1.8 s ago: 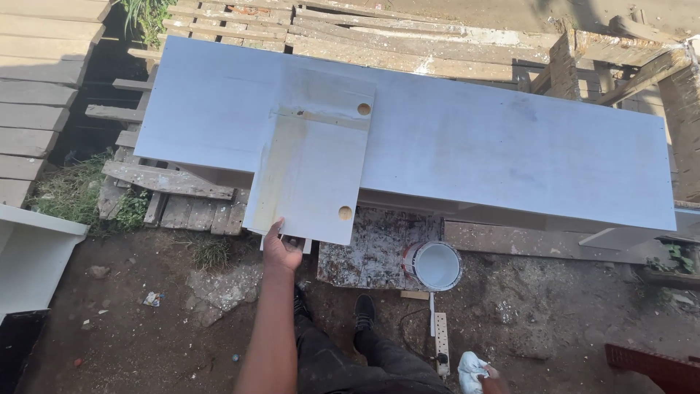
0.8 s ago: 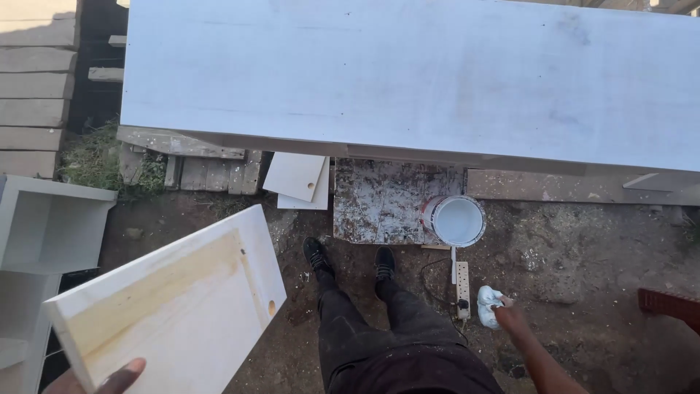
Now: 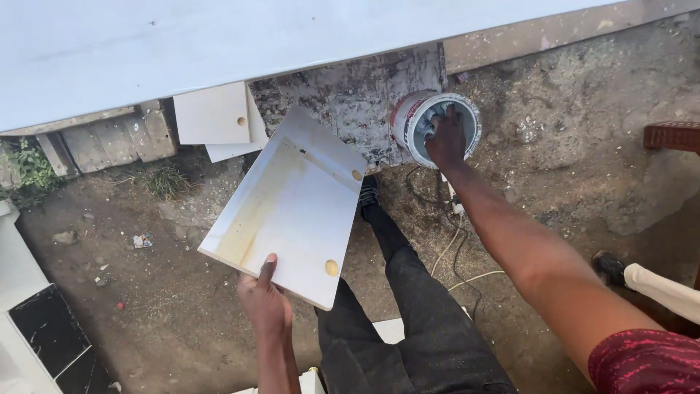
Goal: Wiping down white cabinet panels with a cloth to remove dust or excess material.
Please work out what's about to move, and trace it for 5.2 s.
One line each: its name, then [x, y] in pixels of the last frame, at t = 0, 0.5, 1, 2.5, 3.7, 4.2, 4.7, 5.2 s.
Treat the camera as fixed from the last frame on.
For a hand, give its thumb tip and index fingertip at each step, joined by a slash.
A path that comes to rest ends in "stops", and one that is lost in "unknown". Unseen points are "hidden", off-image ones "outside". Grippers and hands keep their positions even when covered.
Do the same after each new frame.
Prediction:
crumpled paint-soaked white cloth: [435, 120] [435, 121] [449, 122] [308, 175] [291, 121] [234, 226] [318, 207] [345, 179]
left hand: [271, 256]/[256, 242] [238, 269]/[258, 237] [237, 263]/[260, 231] [280, 279]/[258, 266] [284, 278]/[260, 285] [285, 278]/[265, 287] [282, 278]/[248, 285] [255, 274]/[263, 280]
right hand: [429, 138]/[432, 123] [428, 131]/[450, 106] [462, 120]/[450, 116] [318, 172]/[314, 176] [304, 140]/[298, 139] [266, 231]/[242, 234] [327, 222]/[317, 209] [357, 200]/[345, 185]

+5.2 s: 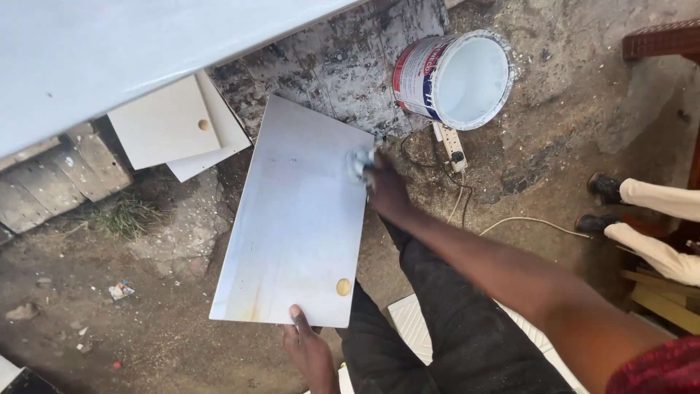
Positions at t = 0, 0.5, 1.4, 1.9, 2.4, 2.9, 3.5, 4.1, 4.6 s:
white cabinet door panel with two hinge holes: [295, 213] [279, 215] [279, 216] [269, 215] [250, 228] [254, 223] [257, 208] stops
crumpled paint-soaked white cloth: [360, 164] [319, 142] [256, 91] [517, 181] [467, 82] [453, 92] [482, 87] [450, 111] [293, 90]
left hand: [295, 310]/[300, 309] [274, 308]/[279, 314] [271, 298]/[269, 305] [267, 324]/[239, 304] [221, 303]/[225, 301] [243, 308]/[245, 297] [235, 296]/[233, 304] [227, 294]/[226, 302] [218, 286]/[220, 293]
right hand: [381, 185]/[362, 172] [334, 162]/[314, 138] [274, 100]/[259, 88] [527, 192]/[529, 172] [469, 106]/[467, 91] [447, 99]/[448, 80] [487, 88]/[472, 77] [453, 128]/[430, 114] [305, 96]/[291, 85]

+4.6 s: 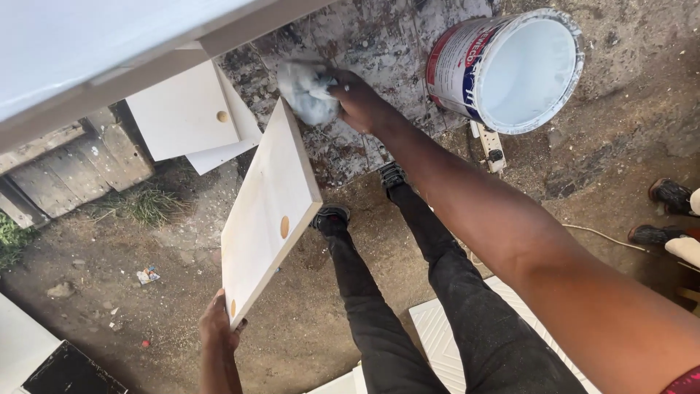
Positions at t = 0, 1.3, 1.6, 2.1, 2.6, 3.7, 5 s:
white cabinet door panel with two hinge holes: [266, 213] [265, 216] [266, 214] [267, 212] [251, 216] [293, 205] [320, 213]
crumpled paint-soaked white cloth: [308, 90] [302, 130] [301, 170] [303, 97] [313, 207] [326, 311] [355, 318]
left hand: [228, 294]/[231, 300] [230, 293]/[233, 300] [232, 292]/[236, 299] [233, 292]/[238, 295] [266, 314]/[283, 307] [314, 312]/[322, 314] [356, 324]/[358, 326]
right hand: [321, 97]/[306, 83] [313, 136]/[301, 131] [315, 183]/[294, 167] [317, 104]/[305, 92] [339, 219]/[316, 201] [335, 318]/[323, 313] [369, 327]/[363, 325]

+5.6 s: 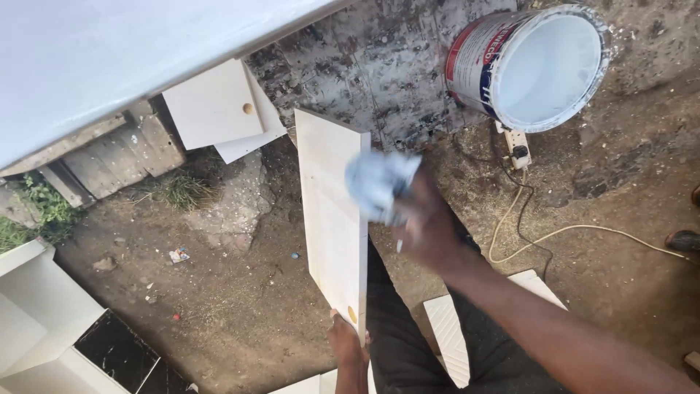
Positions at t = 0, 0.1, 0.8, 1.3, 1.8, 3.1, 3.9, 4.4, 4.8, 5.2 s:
white cabinet door panel with two hinge holes: [334, 219] [335, 211] [318, 234] [319, 241] [339, 230] [354, 272] [365, 254] [360, 253] [370, 262] [385, 299]
crumpled paint-soaked white cloth: [380, 184] [369, 247] [295, 164] [275, 114] [401, 264] [445, 385] [447, 256] [433, 253] outside [458, 170]
left hand: [334, 310]/[356, 315] [338, 310]/[361, 316] [374, 313]/[388, 321] [386, 314]/[399, 324] [394, 326]/[405, 338] [361, 341]/[370, 325] [367, 289]/[384, 288] [364, 283]/[377, 283] [377, 313]/[394, 309] [401, 352]/[416, 351]
right hand: [375, 209]/[368, 187] [369, 269]/[363, 258] [307, 177]/[300, 159] [275, 128]/[266, 115] [426, 274]/[397, 247] outside/[450, 392] [484, 269]/[457, 222] [464, 261]/[434, 215] outside [483, 191]/[462, 145]

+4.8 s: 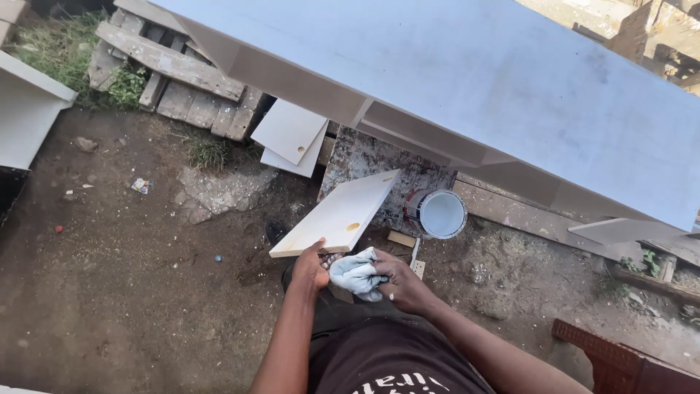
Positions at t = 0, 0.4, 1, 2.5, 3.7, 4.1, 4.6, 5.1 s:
white cabinet door panel with two hinge holes: [341, 214] [338, 229] [333, 228] [347, 195] [346, 192] [349, 190] stops
crumpled paint-soaked white cloth: [357, 274] [398, 205] [401, 244] [445, 213] [320, 219] [328, 185] [331, 166] [360, 240]
left hand: [324, 241]/[327, 252] [326, 259]/[327, 272] [314, 254]/[311, 265] [318, 211]/[317, 212] [316, 217]/[299, 202] [321, 214]/[306, 198] [329, 206]/[315, 189] [333, 203]/[317, 185]
right hand: [374, 280]/[355, 278] [402, 215]/[404, 199] [409, 254]/[405, 243] [453, 210]/[444, 202] [338, 232]/[328, 221] [338, 205]/[332, 195] [343, 189]/[337, 183] [371, 248]/[366, 242]

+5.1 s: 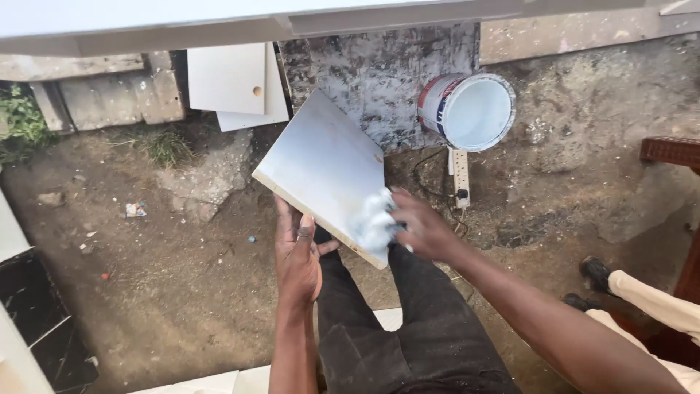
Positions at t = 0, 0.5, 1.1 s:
crumpled paint-soaked white cloth: [375, 222] [353, 212] [325, 144]
left hand: [308, 215]/[276, 189] [304, 217]/[273, 193] [292, 229]/[269, 206]
right hand: [393, 229]/[384, 218] [370, 224]/[354, 216] [335, 156]/[328, 141]

